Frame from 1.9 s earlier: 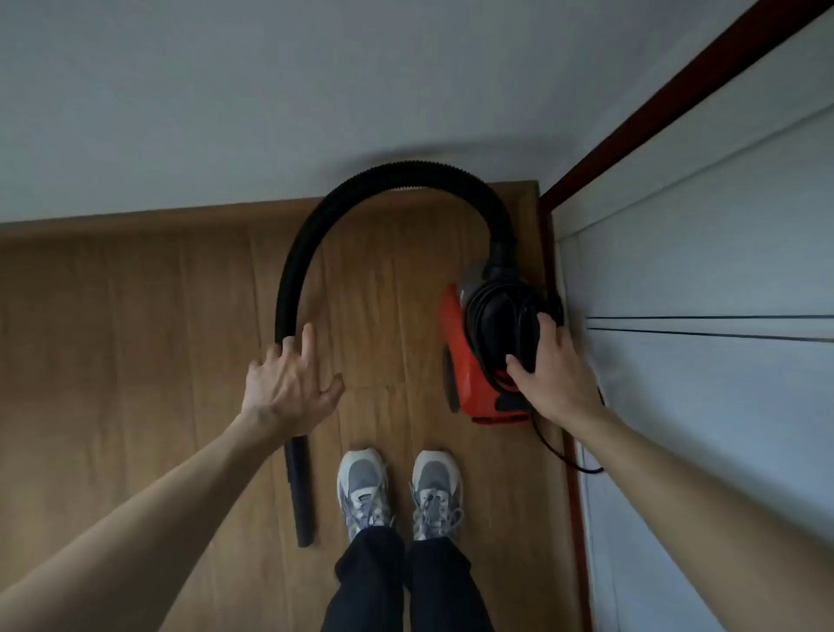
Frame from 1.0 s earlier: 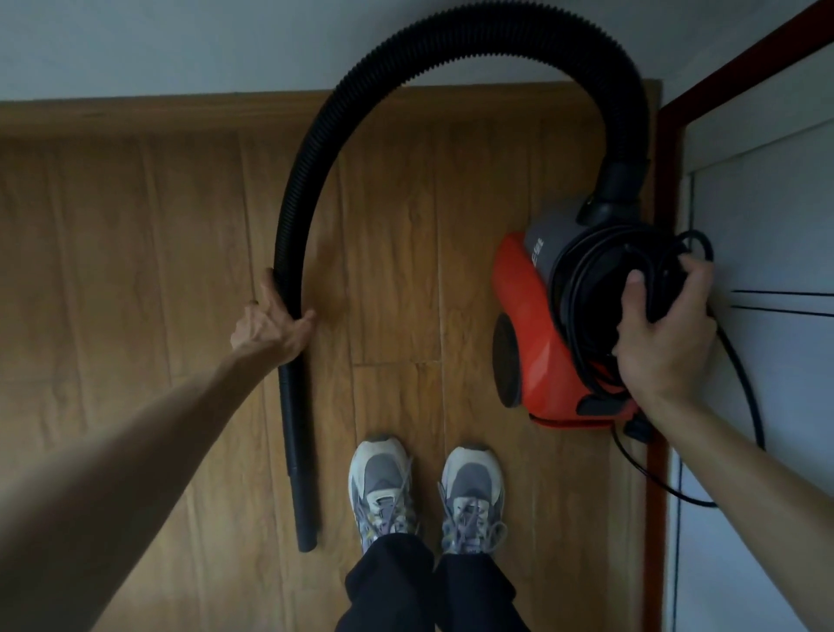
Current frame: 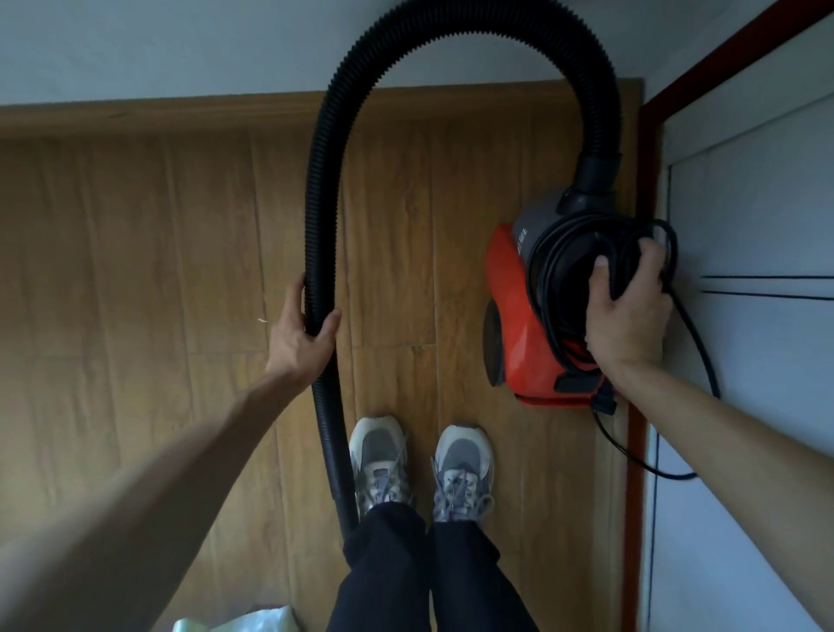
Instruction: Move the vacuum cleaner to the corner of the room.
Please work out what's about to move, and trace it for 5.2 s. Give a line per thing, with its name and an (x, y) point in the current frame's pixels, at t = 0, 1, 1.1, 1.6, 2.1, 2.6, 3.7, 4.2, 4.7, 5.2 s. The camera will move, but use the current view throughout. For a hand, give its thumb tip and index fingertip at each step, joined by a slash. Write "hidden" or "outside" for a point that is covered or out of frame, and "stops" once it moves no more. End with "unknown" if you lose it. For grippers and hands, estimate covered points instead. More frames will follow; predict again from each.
red vacuum cleaner with black hose: (563, 306) (475, 516) (424, 590) hidden hidden hidden hidden hidden hidden hidden
black power cord with plug: (603, 399) outside outside hidden hidden hidden hidden hidden hidden hidden
left hand: (336, 309)/(304, 269) (51, 479)/outside outside unknown
right hand: (606, 257)/(634, 238) (461, 384)/(533, 362) (377, 466)/(480, 411) unknown

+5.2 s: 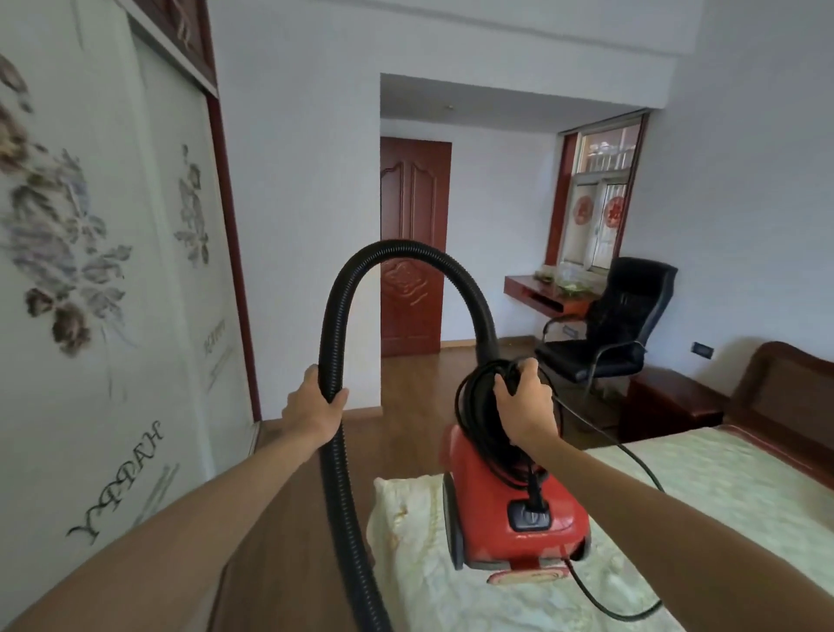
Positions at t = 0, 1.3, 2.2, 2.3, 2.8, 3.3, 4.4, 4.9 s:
red vacuum cleaner with black hose: (512, 480) (390, 346) (364, 310) (359, 306) (364, 297) (390, 292) (441, 282) (467, 282)
black power cord with plug: (536, 502) (401, 352) (371, 314) (367, 310) (370, 301) (394, 295) (444, 285) (469, 286)
left hand: (347, 387)/(328, 372) (310, 314)/(294, 304) (305, 288)/(296, 280) (302, 284)/(294, 275) (318, 277)/(312, 272) (354, 272)/(348, 267) (416, 264)/(415, 260) (443, 265)/(441, 262)
right hand: (500, 375)/(517, 372) (384, 294)/(392, 297) (361, 274)/(367, 276) (359, 271)/(365, 273) (365, 265)/(370, 267) (392, 264)/(396, 265) (448, 262)/(452, 262) (473, 264)/(478, 264)

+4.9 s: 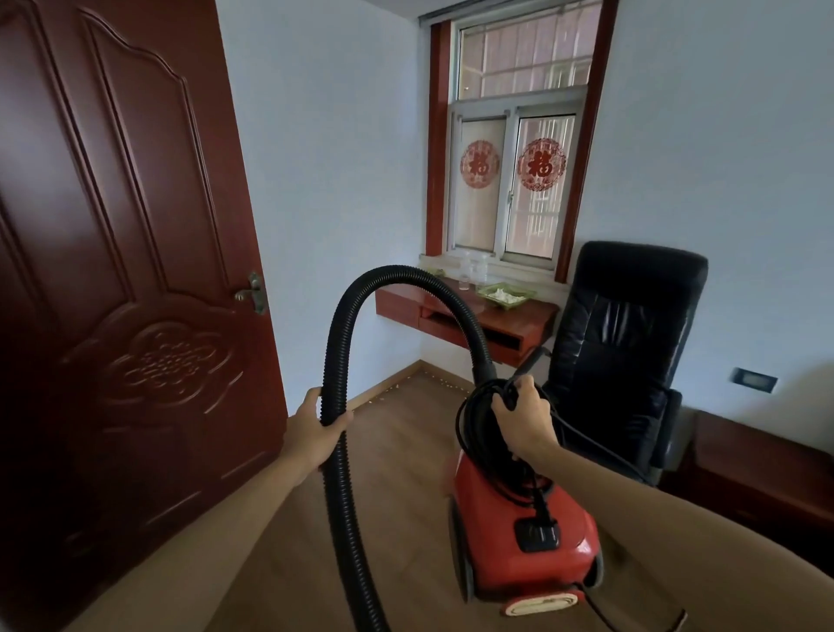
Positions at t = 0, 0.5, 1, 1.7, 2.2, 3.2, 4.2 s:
red vacuum cleaner with black hose: (521, 502) (523, 404) (491, 368) (465, 362) (475, 380) (463, 455) (456, 475)
black power cord with plug: (545, 524) (542, 395) (499, 356) (476, 351) (488, 370) (477, 450) (473, 480)
left hand: (353, 412)/(336, 394) (396, 356)/(379, 346) (404, 336)/(393, 331) (398, 348)/(387, 345) (407, 385)/(389, 387) (414, 473)/(399, 470) (403, 489)/(389, 485)
right hand: (497, 395)/(511, 385) (501, 337)/(509, 331) (475, 322)/(483, 319) (457, 335)/(461, 332) (461, 369)/(463, 367) (452, 445)/(455, 446) (454, 472)/(457, 470)

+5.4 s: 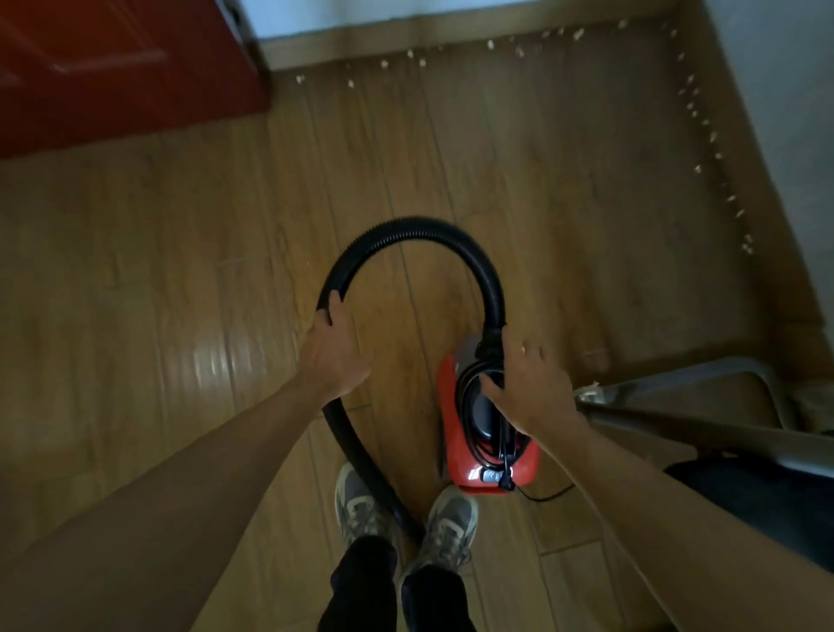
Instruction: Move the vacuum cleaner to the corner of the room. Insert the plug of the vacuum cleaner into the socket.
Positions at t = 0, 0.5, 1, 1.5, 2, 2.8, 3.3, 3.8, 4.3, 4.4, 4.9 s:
left hand: (378, 344)/(329, 285) (396, 89)/outside unknown
right hand: (479, 370)/(507, 324) (669, 130)/outside unknown

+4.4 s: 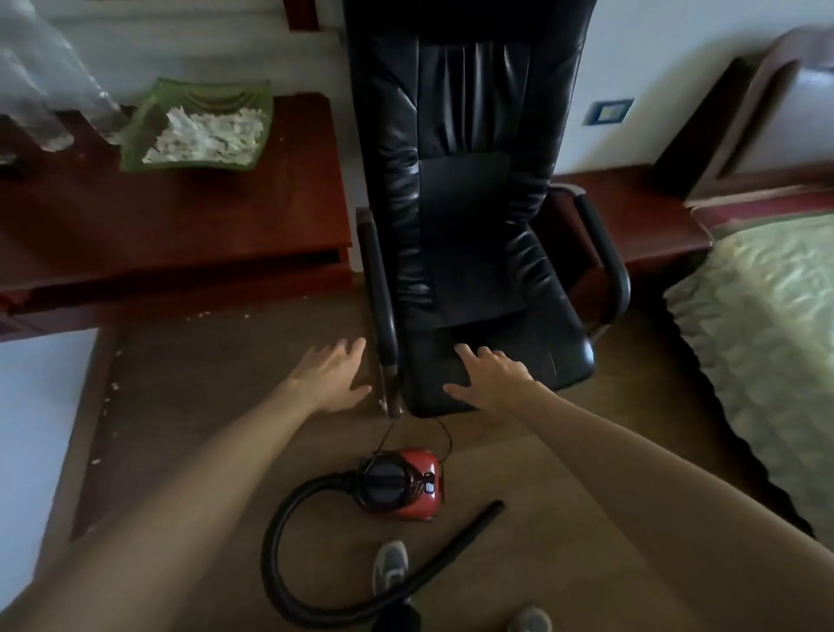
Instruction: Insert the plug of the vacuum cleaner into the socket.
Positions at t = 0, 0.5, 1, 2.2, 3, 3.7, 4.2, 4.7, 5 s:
black power cord with plug: (430, 487) (430, 487) (430, 487) (435, 475) (495, 473) (636, 442) outside outside outside
left hand: (370, 386)/(362, 334) (375, 483)/(367, 447) (375, 513)/(371, 481) (350, 485)/(359, 480) (407, 497)/(414, 496) (542, 493)/(548, 488) (714, 487)/(724, 482) outside outside
right hand: (444, 385)/(460, 343) (442, 491)/(456, 468) (426, 523)/(440, 507) (425, 477)/(423, 482) (487, 477)/(490, 480) (629, 447)/(632, 447) (832, 397)/outside outside outside

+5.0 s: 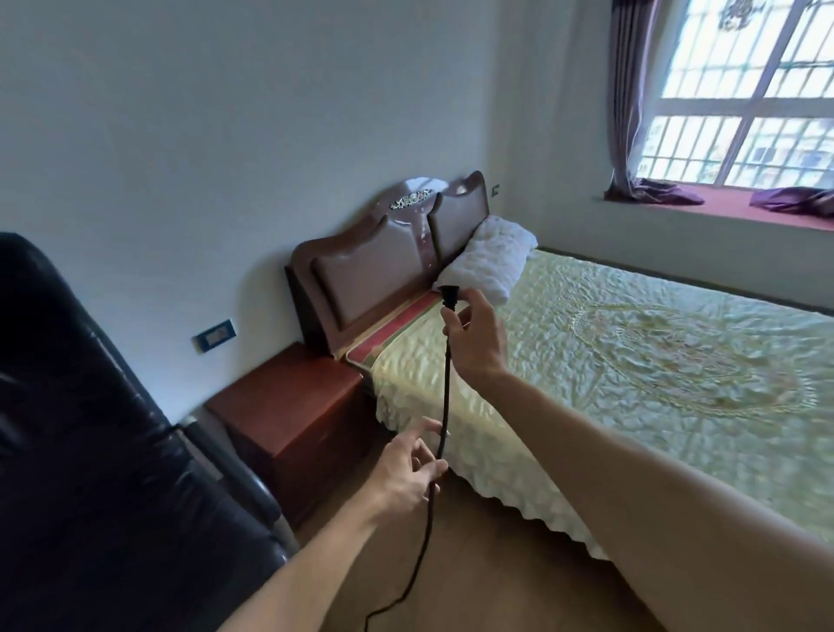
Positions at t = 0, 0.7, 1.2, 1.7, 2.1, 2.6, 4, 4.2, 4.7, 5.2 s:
black power cord with plug: (450, 296) (410, 92) (362, 66) (311, 95) (263, 126) (207, 170) (218, 308) (226, 321) (226, 334) (227, 335)
left hand: (445, 461)/(451, 437) (426, 275)/(427, 244) (381, 211)/(379, 186) (340, 209)/(337, 185) (307, 216)/(302, 200) (265, 246)/(260, 233) (253, 344)/(248, 335) (258, 354)/(253, 346) (259, 363)/(253, 358) (265, 364)/(257, 358)
right hand: (446, 308)/(446, 298) (407, 102)/(405, 89) (358, 78)/(354, 70) (312, 101)/(308, 94) (275, 128)/(270, 124) (222, 168)/(217, 167) (221, 309)/(221, 310) (230, 320)/(230, 321) (230, 333)/(230, 334) (231, 334)/(231, 336)

